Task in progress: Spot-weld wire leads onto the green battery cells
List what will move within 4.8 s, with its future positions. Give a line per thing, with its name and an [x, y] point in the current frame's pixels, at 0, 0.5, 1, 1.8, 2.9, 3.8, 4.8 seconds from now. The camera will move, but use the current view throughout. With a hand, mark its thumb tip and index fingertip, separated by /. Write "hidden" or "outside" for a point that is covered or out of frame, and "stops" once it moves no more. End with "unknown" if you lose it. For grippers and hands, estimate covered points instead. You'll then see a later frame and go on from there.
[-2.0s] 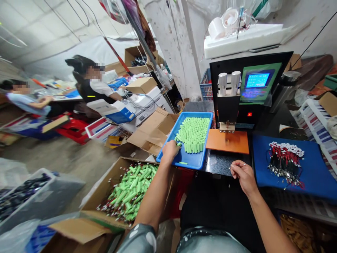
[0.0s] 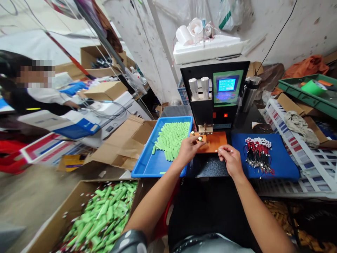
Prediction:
green battery cell: [200, 139] [206, 138] [206, 139] [207, 139] [207, 139] [209, 144] [206, 140]
red and black wire lead with white connector: [219, 151] [211, 136] [212, 136] [212, 136] [212, 136] [210, 156] [214, 139]
left hand: [204, 143]/[203, 141] [210, 141]/[209, 139] [209, 141]/[209, 139] [208, 140]/[208, 141] [208, 141]/[208, 139] [212, 147]/[210, 142] [208, 143]/[209, 144]
right hand: [219, 149]/[219, 150] [211, 135]/[211, 136] [210, 136]/[209, 134] [209, 136]/[208, 135] [209, 136]/[209, 136] [207, 160]/[210, 164] [212, 137]/[214, 139]

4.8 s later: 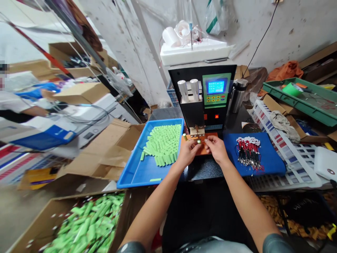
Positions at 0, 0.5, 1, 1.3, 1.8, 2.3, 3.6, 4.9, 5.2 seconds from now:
green battery cell: [199, 142] [199, 141] [199, 140] [199, 140] [198, 140] [198, 140] [165, 179] [56, 240] hidden
red and black wire lead with white connector: hidden hidden hidden hidden hidden hidden [244, 145] hidden [259, 156]
left hand: [200, 144]/[202, 145] [200, 143]/[201, 143] [199, 143]/[200, 145] [199, 143]/[199, 143] [199, 143]/[198, 145] [199, 143]/[199, 141] [168, 180]/[166, 176] [66, 229]/[80, 221] [77, 235]/[73, 232]

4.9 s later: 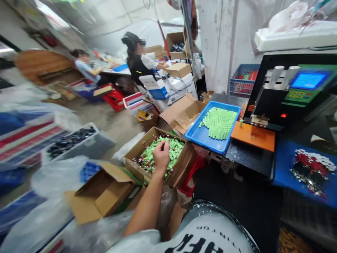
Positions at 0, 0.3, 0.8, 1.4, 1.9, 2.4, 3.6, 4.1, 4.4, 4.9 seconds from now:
green battery cell: [241, 123] [241, 123] [241, 123] [241, 123] [241, 123] [244, 125] [253, 132] stops
red and black wire lead with white connector: hidden [328, 180] [281, 155] [268, 152] [258, 154] [269, 150] [261, 131] stops
left hand: [168, 143]/[170, 143] [164, 151]/[161, 149] [268, 164]/[266, 158] [263, 158]/[261, 159] [256, 152]/[252, 154] [245, 128]/[246, 128] [255, 135]/[256, 131] stops

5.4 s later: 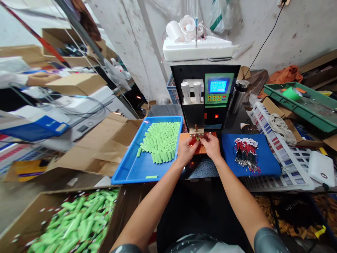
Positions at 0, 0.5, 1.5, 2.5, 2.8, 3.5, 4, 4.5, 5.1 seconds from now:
red and black wire lead with white connector: [204, 136] [204, 137] [204, 156] [206, 139] [203, 137] [202, 137] [202, 137] [202, 137] [196, 138]
left hand: [199, 142]/[200, 137] [201, 142]/[201, 141] [204, 147]/[203, 142] [200, 142]/[202, 141] [199, 142]/[201, 140] [199, 142]/[200, 141] [199, 142]/[200, 142] [199, 142]/[200, 141] [201, 144]/[196, 147]
right hand: [200, 137]/[199, 138] [203, 137]/[202, 140] [201, 158]/[203, 161] [205, 139]/[205, 142] [201, 136]/[201, 139] [199, 136]/[200, 141] [199, 136]/[200, 140] [199, 137]/[199, 140] [240, 143]/[238, 144]

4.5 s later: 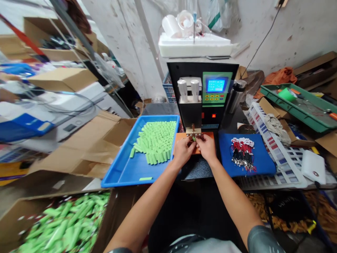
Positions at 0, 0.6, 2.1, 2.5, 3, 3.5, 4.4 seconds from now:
red and black wire lead with white connector: hidden [236, 144] [220, 150] [205, 156] [201, 160] [196, 164] [205, 165]
left hand: [196, 143]/[197, 141] [197, 145]/[193, 147] [46, 238]/[37, 241] [183, 175]/[183, 169] [199, 164]/[199, 165] [184, 163]/[184, 164] [134, 164]/[130, 163]
right hand: [196, 137]/[196, 140] [237, 143]/[235, 144] [223, 143]/[225, 144] [208, 150]/[209, 152] [203, 155]/[203, 154] [200, 162]/[201, 162] [203, 162]/[204, 164]

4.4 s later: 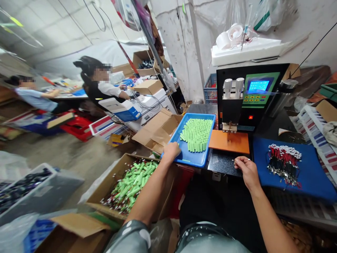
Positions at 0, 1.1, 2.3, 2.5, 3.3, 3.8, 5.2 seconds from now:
green battery cell: hidden [229, 153] [229, 137] [229, 137] [229, 137] [230, 137] [230, 145]
red and black wire lead with white connector: [237, 162] [236, 153] [235, 136] [235, 136] [235, 136] [236, 135] [234, 153]
left hand: [179, 148]/[177, 147] [232, 159]/[230, 154] [230, 140]/[231, 138] [230, 140]/[231, 138] [230, 140]/[231, 138] [230, 140]/[231, 138] [232, 147]/[231, 142]
right hand: [235, 159]/[235, 161] [234, 153]/[232, 156] [233, 135]/[231, 136] [232, 134]/[231, 136] [232, 135]/[230, 136] [232, 135]/[231, 136] [237, 151]/[237, 154]

